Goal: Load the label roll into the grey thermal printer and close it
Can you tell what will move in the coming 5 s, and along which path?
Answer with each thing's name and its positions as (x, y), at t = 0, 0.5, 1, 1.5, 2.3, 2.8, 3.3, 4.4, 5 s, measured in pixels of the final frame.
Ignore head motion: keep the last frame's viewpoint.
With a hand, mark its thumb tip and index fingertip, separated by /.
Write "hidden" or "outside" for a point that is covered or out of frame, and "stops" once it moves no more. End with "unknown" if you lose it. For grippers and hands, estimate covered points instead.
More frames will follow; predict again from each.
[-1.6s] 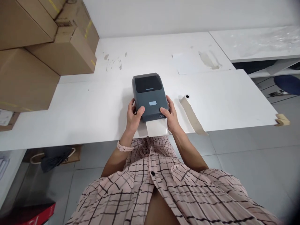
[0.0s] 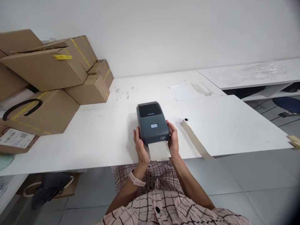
grey thermal printer with hinged lid: (153, 122) (150, 109) (150, 107) stops
wide white label roll: hidden (150, 118) (150, 118) (149, 119) (169, 109) stops
small paper roll with black core: (185, 122) (185, 122) (185, 122) (185, 122) (185, 122) (189, 123) (150, 123) stops
right hand: (173, 132)/(168, 123) (160, 94)/(163, 80) (146, 105)/(143, 92) (153, 125)/(139, 108) (172, 111)/(170, 99) (190, 129)/(181, 124) (152, 122)/(147, 120) (162, 140)/(153, 131) (162, 68)/(151, 70)

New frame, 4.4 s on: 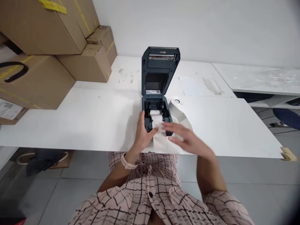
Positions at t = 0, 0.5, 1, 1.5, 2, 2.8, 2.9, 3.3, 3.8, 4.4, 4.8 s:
grey thermal printer with hinged lid: (157, 96) (158, 97) (159, 113) (159, 111) (159, 113) (161, 110) (162, 108) (157, 96) stops
small paper roll with black core: (155, 113) (155, 113) (155, 113) (155, 113) (155, 113) (155, 113) (155, 113) (155, 113) (153, 112) (231, 109) (184, 109)
left hand: (157, 125)/(144, 109) (156, 135)/(137, 120) (152, 121)/(138, 111) (152, 125)/(144, 116) (165, 140)/(160, 148) (146, 124)/(141, 111) (143, 113)/(140, 100) (151, 110)/(143, 97) (146, 112)/(140, 97) (147, 112)/(141, 98) (146, 113)/(142, 99)
right hand: (168, 135)/(160, 124) (190, 47)/(171, 49) (167, 120)/(176, 108) (169, 121)/(174, 109) (169, 121)/(175, 109) (180, 124)/(180, 111) (188, 115)/(186, 100) (171, 78)/(181, 59) (153, 113)/(148, 113) (226, 109)/(221, 106) (184, 113)/(181, 107)

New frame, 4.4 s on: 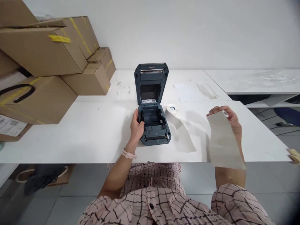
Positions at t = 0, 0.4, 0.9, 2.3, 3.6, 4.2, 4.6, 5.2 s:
grey thermal printer with hinged lid: (152, 105) (152, 105) (152, 105) (152, 104) (155, 122) stops
wide white label roll: (172, 110) (172, 110) (171, 110) (152, 120) stops
small paper roll with black core: (222, 114) (179, 116) hidden (179, 117) stops
left hand: (144, 122)/(137, 109) (143, 123)/(139, 109) (143, 123)/(138, 109) (143, 122)/(142, 111) (142, 133)/(133, 121) (149, 135)/(142, 123) (157, 152)/(153, 160) (138, 142)/(137, 136)
right hand: (218, 115)/(215, 112) (180, 120)/(178, 114) (173, 117)/(167, 108) (150, 153)/(145, 136) (164, 128)/(169, 112) (164, 130)/(169, 117) (164, 130)/(169, 117) (156, 133)/(157, 120)

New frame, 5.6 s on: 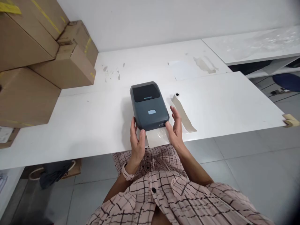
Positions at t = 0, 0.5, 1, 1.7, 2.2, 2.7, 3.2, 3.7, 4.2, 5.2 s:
grey thermal printer with hinged lid: (150, 106) (150, 101) (143, 88) stops
wide white label roll: (146, 104) (146, 104) (146, 104) (145, 103) (167, 75) (164, 82) stops
small paper roll with black core: (176, 97) (176, 97) (176, 97) (176, 97) (176, 97) (176, 97) (150, 103) (146, 105) stops
left hand: (143, 128)/(133, 116) (128, 113)/(128, 99) (139, 108)/(132, 96) (138, 109)/(133, 96) (138, 109)/(132, 97) (138, 109)/(132, 96) (139, 109)/(132, 96) (140, 108)/(133, 96) (141, 106)/(132, 96) (140, 103)/(133, 97)
right hand: (166, 120)/(173, 105) (177, 106)/(173, 87) (142, 54)/(153, 23) (149, 112)/(134, 96) (165, 81)/(165, 67) (178, 90)/(176, 81) (153, 107)/(146, 101) (153, 119)/(146, 117) (156, 124)/(147, 121) (164, 32)/(164, 16)

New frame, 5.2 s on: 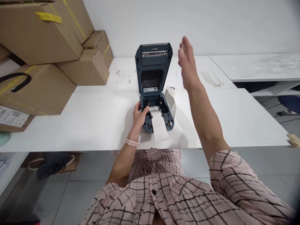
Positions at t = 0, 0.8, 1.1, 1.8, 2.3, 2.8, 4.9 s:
grey thermal printer with hinged lid: (154, 92) (157, 109) (157, 108) (157, 109) (158, 109) (160, 104) (153, 93)
left hand: (149, 106)/(141, 100) (150, 115)/(137, 107) (151, 117)/(144, 108) (160, 135)/(159, 146) (145, 131)/(148, 136) (141, 114)/(134, 100) (146, 111)/(139, 97)
right hand: (180, 49)/(181, 36) (167, 115)/(173, 98) (166, 118)/(171, 104) (167, 117)/(171, 106) (153, 124)/(158, 109) (179, 113)/(179, 90) (188, 104)/(186, 96)

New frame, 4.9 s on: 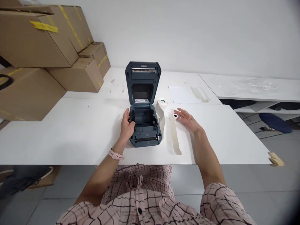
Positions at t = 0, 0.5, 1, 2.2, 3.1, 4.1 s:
grey thermal printer with hinged lid: (143, 105) (145, 106) hidden (144, 105) (145, 122) (146, 121)
wide white label roll: (162, 103) (165, 106) (140, 119) (140, 119) hidden hidden
right hand: (177, 118)/(176, 110) (162, 105)/(159, 100) (143, 127)/(140, 117) (148, 140)/(143, 126) (155, 130)/(158, 117) (155, 132)/(161, 118)

